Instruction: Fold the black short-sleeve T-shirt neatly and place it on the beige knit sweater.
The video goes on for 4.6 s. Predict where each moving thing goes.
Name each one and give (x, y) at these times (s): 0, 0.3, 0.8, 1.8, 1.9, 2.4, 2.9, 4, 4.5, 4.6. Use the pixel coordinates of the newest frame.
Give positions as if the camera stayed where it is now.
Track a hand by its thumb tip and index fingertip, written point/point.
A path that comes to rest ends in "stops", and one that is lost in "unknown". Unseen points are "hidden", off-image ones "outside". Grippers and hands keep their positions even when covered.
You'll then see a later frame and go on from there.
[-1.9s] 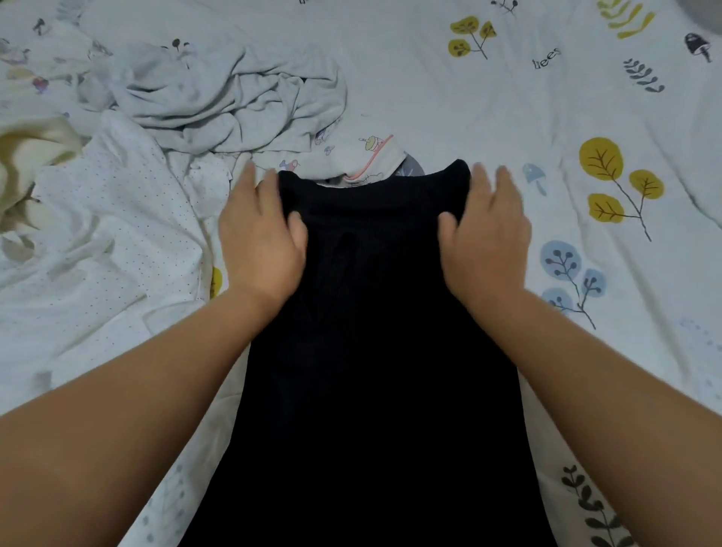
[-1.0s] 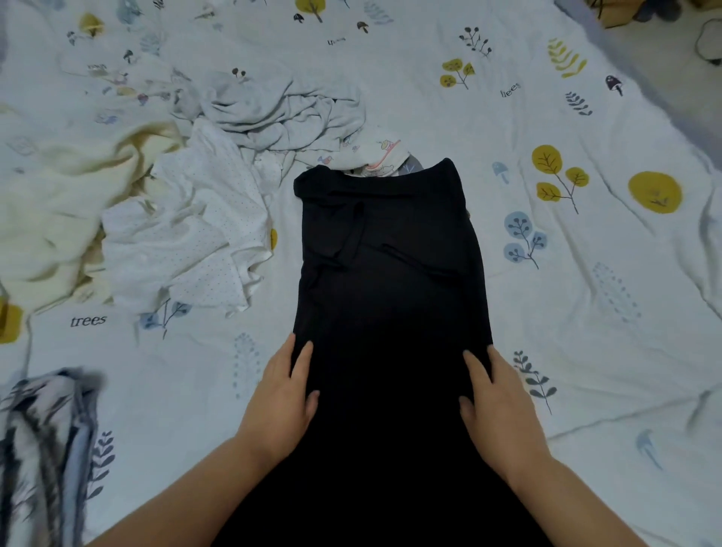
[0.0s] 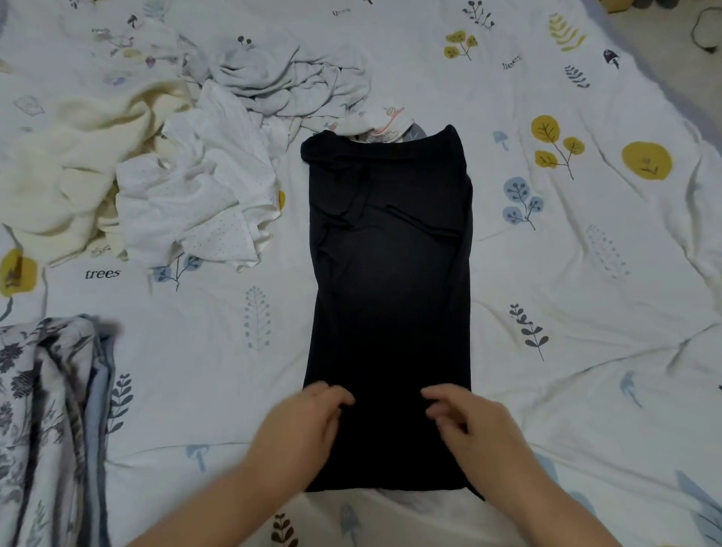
black short-sleeve T-shirt: (390, 310) (390, 306) (394, 244) (391, 208) (392, 207) (397, 274) (391, 278) (332, 253) (337, 277) (334, 268)
left hand: (339, 410)/(357, 392) (272, 457)/(345, 405) (333, 293)/(341, 302) (335, 177)/(300, 178) (348, 200)/(310, 194) (330, 283)/(310, 255) (361, 238)/(351, 203) (287, 224)/(317, 235) (321, 222)/(314, 207) (317, 189)/(319, 192)
right hand: (439, 419)/(415, 391) (498, 486)/(434, 417) (455, 324)/(440, 320) (450, 180)/(477, 177) (444, 196)/(477, 188) (453, 279)/(476, 261) (420, 232)/(427, 200) (290, 294)/(292, 247) (367, 264)/(373, 239) (374, 259)/(378, 238)

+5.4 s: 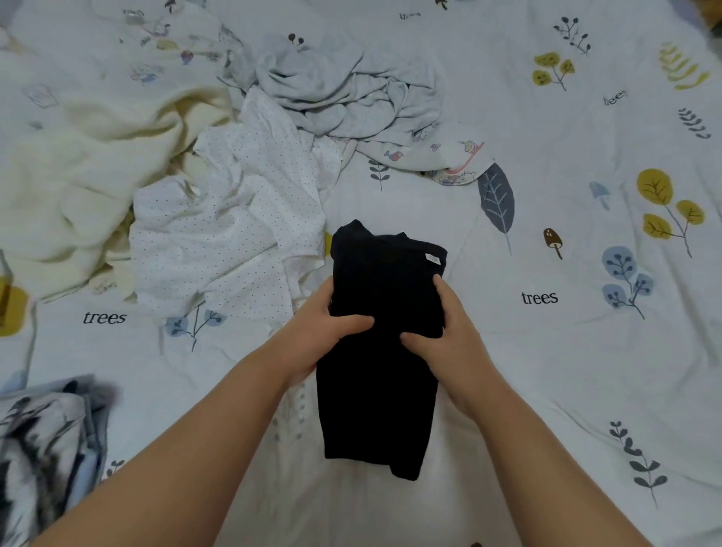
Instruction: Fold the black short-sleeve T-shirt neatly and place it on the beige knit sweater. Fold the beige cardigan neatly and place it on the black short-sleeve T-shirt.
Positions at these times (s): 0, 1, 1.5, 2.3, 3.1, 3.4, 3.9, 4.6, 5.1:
black short-sleeve T-shirt: (381, 350) outside outside outside outside outside outside stops
beige cardigan: (90, 186) (90, 186) (90, 186) (90, 186) (90, 186) (90, 186) (90, 186) (90, 186) outside

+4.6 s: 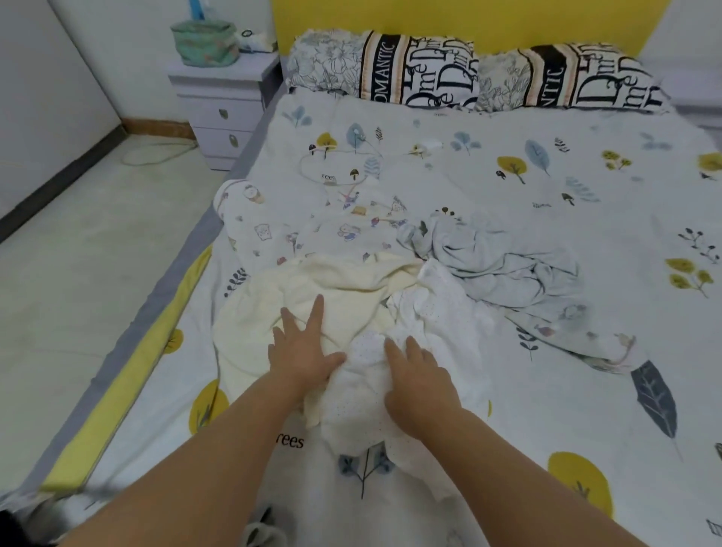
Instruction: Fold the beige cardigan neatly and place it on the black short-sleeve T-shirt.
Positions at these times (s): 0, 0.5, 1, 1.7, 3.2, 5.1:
beige cardigan: (316, 310) (333, 285) hidden hidden hidden hidden
left hand: (341, 350)/(317, 299) (360, 187)/(364, 179) unknown
right hand: (392, 382)/(385, 328) (290, 320)/(331, 240) unknown

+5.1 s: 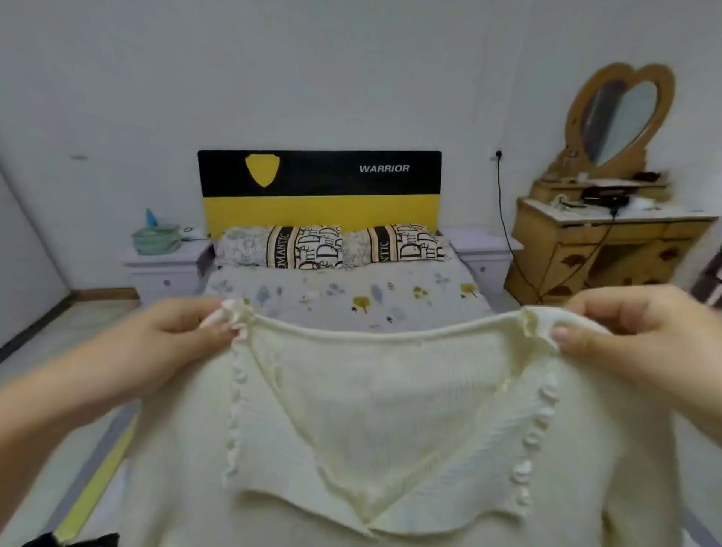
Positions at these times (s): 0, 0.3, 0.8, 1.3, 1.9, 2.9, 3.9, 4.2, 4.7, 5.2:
beige cardigan: (389, 485) (375, 513) (369, 512) (367, 542) (371, 532) outside outside outside outside outside
left hand: (241, 322)/(241, 339) (311, 470)/(309, 466) (326, 423)/(320, 428) (300, 458)/(302, 452) (343, 480)/(336, 456) outside outside (331, 524)/(339, 523) (324, 468)/(331, 457) (314, 453)/(307, 455)
right hand: (524, 328)/(536, 348) (450, 477)/(447, 481) (421, 426)/(418, 428) (423, 466)/(426, 461) (395, 480)/(406, 452) outside outside outside outside outside

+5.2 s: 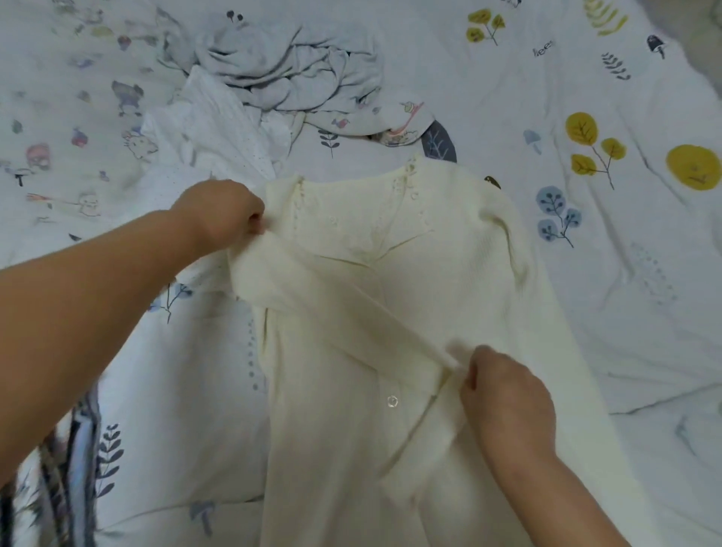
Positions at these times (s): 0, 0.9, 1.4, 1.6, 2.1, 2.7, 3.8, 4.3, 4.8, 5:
beige cardigan: (395, 355) (397, 366) (406, 369) (411, 372) (420, 377) (383, 370) (387, 361) (390, 368) stops
left hand: (259, 217)/(248, 222) (398, 326)/(381, 279) (432, 336)/(426, 287) (442, 351)/(435, 307) (503, 315)/(493, 343) (367, 393)/(364, 394) (306, 406)/(308, 372) (326, 399)/(325, 363) (238, 482)/(319, 424) (261, 494)/(311, 450)
right hand: (477, 370)/(478, 380) (434, 383)/(452, 345) (593, 384)/(599, 373) (594, 393)/(591, 393) (496, 343)/(472, 332) (442, 449)/(438, 414) (487, 249)/(518, 222) (461, 309)/(456, 276) (600, 489)/(522, 414) (577, 486)/(511, 436)

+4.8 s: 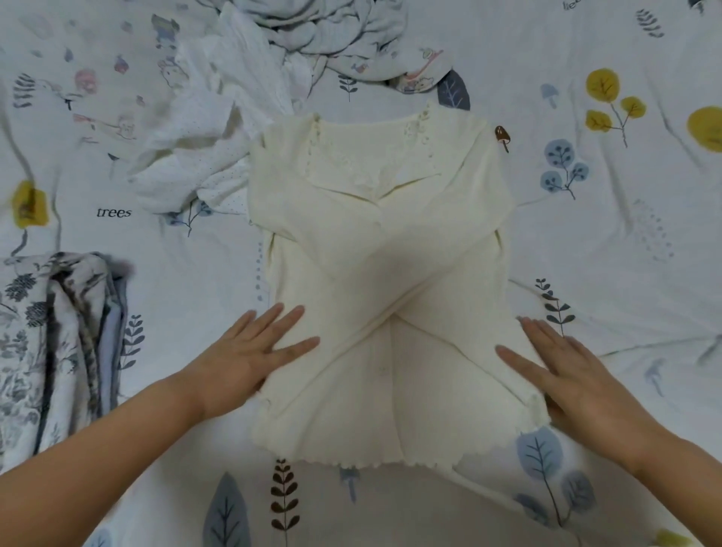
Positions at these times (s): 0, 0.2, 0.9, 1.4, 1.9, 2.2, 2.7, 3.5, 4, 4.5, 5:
beige cardigan: (386, 293) (383, 294) (385, 207) (379, 182) (380, 187) (381, 190) (381, 250) (349, 241) (300, 249) (301, 258) (295, 268)
left hand: (239, 376)/(313, 333) (258, 387)/(304, 354) (268, 192)/(285, 216) (253, 141)/(224, 136) (338, 200)/(328, 167) (291, 215)/(265, 182) (281, 275)/(260, 235) (334, 189)/(358, 188) (264, 230)/(226, 200) (293, 267)/(262, 232) (276, 282)/(239, 230)
right hand: (566, 419)/(500, 343) (545, 415)/(488, 363) (472, 184)/(491, 181) (481, 130)/(523, 89) (428, 190)/(446, 158) (479, 198)/(516, 186) (486, 256)/(500, 255) (406, 236)/(420, 174) (335, 243)/(354, 211) (311, 289)/(336, 242) (310, 277)/(328, 237)

